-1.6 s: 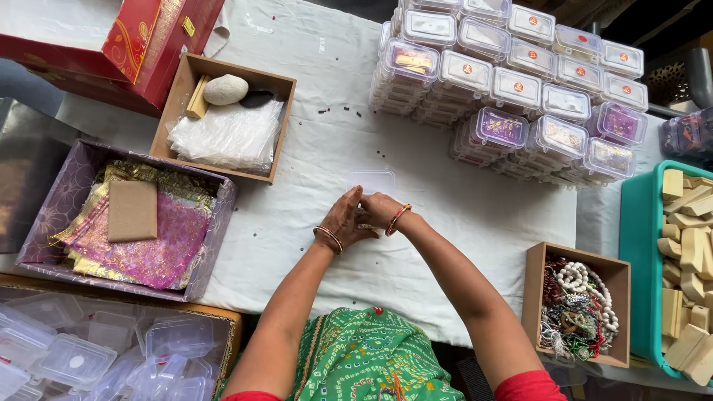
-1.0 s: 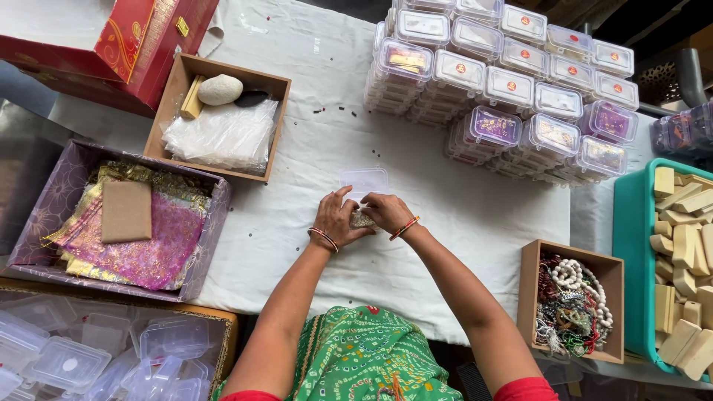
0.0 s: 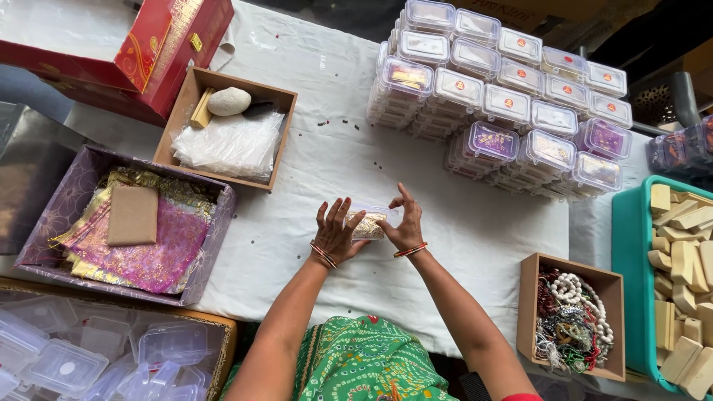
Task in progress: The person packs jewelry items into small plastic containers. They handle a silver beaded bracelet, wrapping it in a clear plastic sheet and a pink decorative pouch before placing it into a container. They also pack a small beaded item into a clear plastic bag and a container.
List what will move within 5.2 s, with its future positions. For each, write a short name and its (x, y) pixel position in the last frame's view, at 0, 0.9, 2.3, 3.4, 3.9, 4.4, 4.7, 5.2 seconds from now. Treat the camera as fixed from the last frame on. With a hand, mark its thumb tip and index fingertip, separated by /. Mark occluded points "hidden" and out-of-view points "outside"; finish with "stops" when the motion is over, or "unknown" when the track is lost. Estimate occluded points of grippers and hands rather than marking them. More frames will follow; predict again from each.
small clear plastic container with lid: (367, 223) (367, 217) (364, 215) (495, 142) (457, 163) (383, 227) (384, 228) (382, 218)
left hand: (371, 240)/(363, 211) (362, 225)/(351, 202) (360, 222)/(352, 205) (358, 229)/(355, 201) (359, 228)/(359, 200) (369, 233)/(374, 206) (366, 230)/(368, 219) (370, 239)/(362, 200)
right hand: (376, 223)/(399, 185) (383, 223)/(385, 198) (376, 220)/(379, 195) (485, 159)/(497, 144) (444, 178)/(445, 164) (395, 230)/(394, 218) (395, 219)/(395, 218) (394, 225)/(395, 206)

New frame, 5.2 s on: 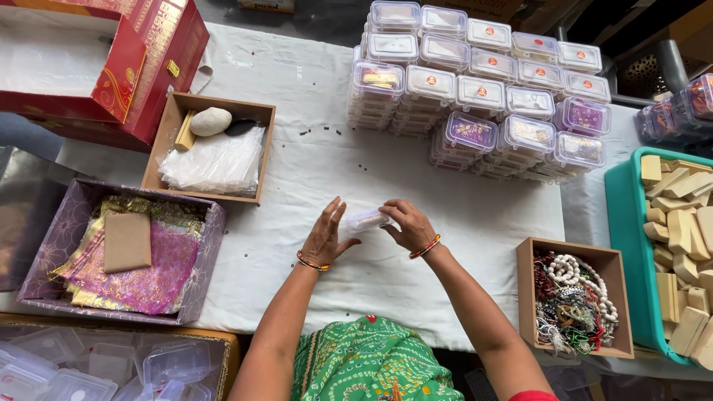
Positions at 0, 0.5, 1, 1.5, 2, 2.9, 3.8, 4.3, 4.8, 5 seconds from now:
small clear plastic container with lid: (367, 221) (473, 132) (475, 125) stops
silver beaded strand: hidden hidden hidden hidden hidden (587, 288) (509, 206) (442, 209) (429, 209) (395, 213)
left hand: (360, 243)/(346, 205) (339, 225)/(335, 215) (337, 224)/(335, 217) (334, 219)/(331, 211) (339, 229)/(336, 210) (341, 232)/(338, 211) (429, 215)/(427, 187) (402, 226)/(405, 236) (349, 214)/(346, 225) (322, 209)/(317, 208)
right hand: (382, 226)/(380, 208) (482, 151)/(489, 128) (468, 156)/(476, 142) (582, 249)/(589, 246) (582, 280)/(592, 269) (627, 287)/(628, 279) (541, 199)/(537, 194) (529, 191)/(526, 181) (537, 211)/(538, 200) (477, 223)/(478, 209)

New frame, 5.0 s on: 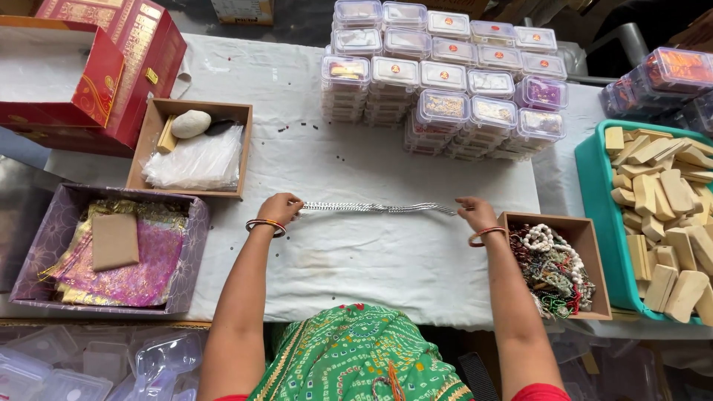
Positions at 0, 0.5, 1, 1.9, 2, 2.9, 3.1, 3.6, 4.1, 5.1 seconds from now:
silver beaded strand: (377, 207) (355, 216) (391, 216) (347, 209) (344, 215) (359, 224) (357, 220) (356, 216) (362, 217) (349, 209)
left hand: (304, 207)/(300, 207) (316, 220)/(314, 211) (333, 217)/(323, 224) (349, 186)/(351, 185) (346, 187)/(346, 186) (360, 213)/(358, 226) (355, 201)/(359, 216) (353, 195)/(360, 210) (358, 202)/(367, 219) (348, 178)/(350, 181)
right hand: (457, 211)/(457, 198) (359, 219)/(357, 206) (349, 222)/(345, 201) (345, 217)/(350, 208) (338, 229)/(350, 213) (359, 213)/(361, 211) (363, 206)/(355, 208) (372, 199)/(368, 200) (379, 191)/(382, 191) (351, 213)/(349, 203)

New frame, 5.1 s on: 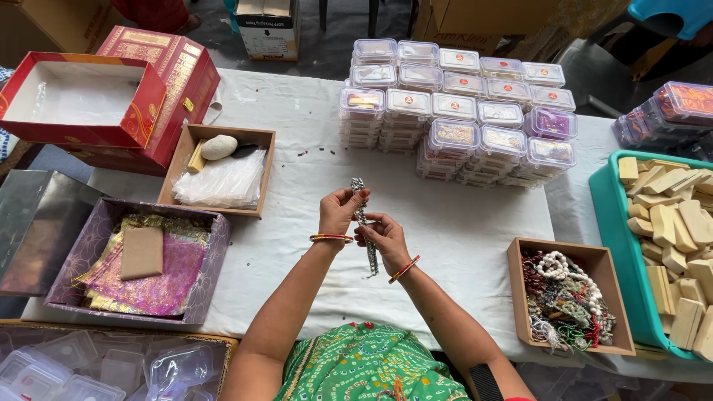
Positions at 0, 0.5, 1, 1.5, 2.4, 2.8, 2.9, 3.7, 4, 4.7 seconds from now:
silver beaded strand: (363, 221) (363, 213) (366, 217) (365, 215) (363, 212) (361, 209) (362, 208) (360, 207) (399, 199) (403, 217)
left hand: (363, 190)/(365, 193) (363, 215)/(358, 204) (370, 230)/(364, 219) (353, 208)/(368, 205) (347, 206)/(360, 204) (345, 205)/(359, 202) (345, 206)/(360, 204) (342, 206)/(356, 201) (283, 187)/(274, 177) (220, 160)/(218, 151)
right hand: (365, 225)/(364, 215) (370, 228)/(374, 217) (384, 220)/(380, 212) (376, 217)/(371, 198) (383, 216)/(380, 210) (357, 226)/(369, 210) (356, 224)/(371, 210) (355, 224)/(371, 201) (391, 217)/(411, 198) (397, 232)/(416, 214)

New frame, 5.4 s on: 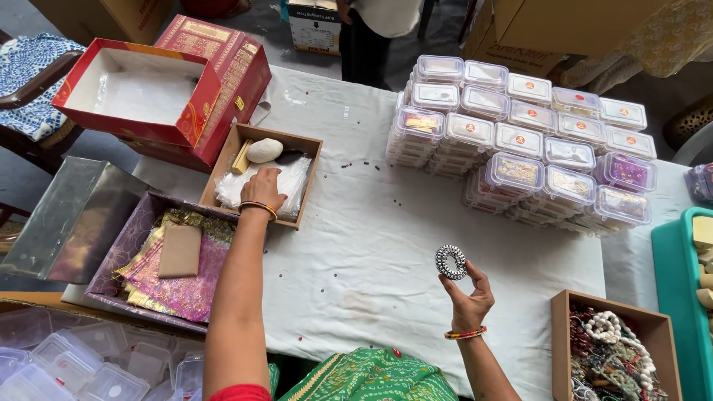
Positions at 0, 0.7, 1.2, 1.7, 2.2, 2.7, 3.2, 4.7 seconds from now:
silver beaded strand: (450, 262) (451, 259) (423, 261) (411, 258) (406, 257) (409, 256) (409, 251) (392, 225)
small clear plastic bag: (271, 178) (405, 226) (391, 233) (385, 211) (393, 214) (384, 222) (386, 235) (378, 222)
left hand: (284, 193)/(279, 169) (368, 226)/(371, 226) (395, 270)/(395, 254) (384, 244)/(387, 242) (389, 235)/(391, 234) (395, 251)/(409, 236) (396, 269)/(414, 255) (391, 273)/(393, 239)
right hand: (443, 279)/(464, 262) (443, 276)/(465, 259) (419, 275)/(436, 259) (408, 271)/(423, 254) (403, 272)/(418, 253) (403, 271)/(418, 250) (407, 262)/(417, 253) (402, 240)/(401, 232)

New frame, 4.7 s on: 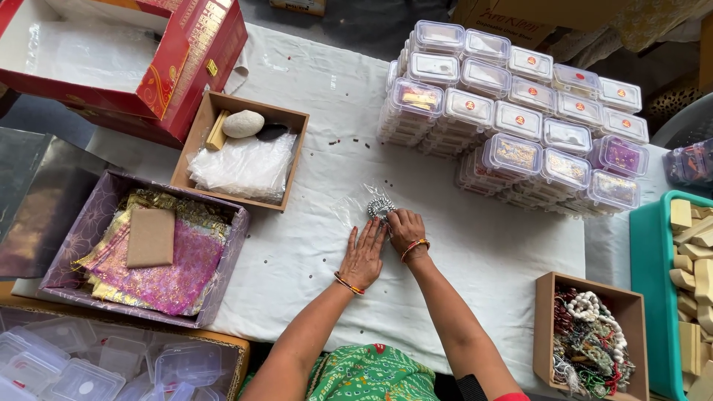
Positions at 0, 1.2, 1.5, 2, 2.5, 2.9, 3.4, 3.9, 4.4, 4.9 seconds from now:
silver beaded strand: (380, 208) (378, 208) (376, 207) (372, 202) (374, 197) (374, 196) (377, 201) (376, 215) (382, 245) (383, 243)
small clear plastic bag: (367, 206) (364, 208) (363, 205) (361, 202) (363, 198) (362, 199) (363, 201) (383, 203) (403, 221) (404, 239)
left hand: (379, 258)/(383, 224) (376, 257)/(381, 223) (375, 257)/(380, 223) (375, 257)/(376, 225) (372, 255)/(371, 220) (375, 254)/(371, 224) (371, 232)/(377, 215) (362, 230)/(346, 206) (376, 231)/(382, 226) (375, 233)/(377, 229)
right hand: (390, 224)/(389, 216) (400, 225)/(397, 211) (389, 217)/(383, 204) (379, 219)/(373, 205) (375, 212)/(373, 206) (375, 218)/(370, 205) (374, 246)/(375, 213) (392, 208)/(397, 209) (419, 230)/(413, 221) (423, 231)/(422, 225)

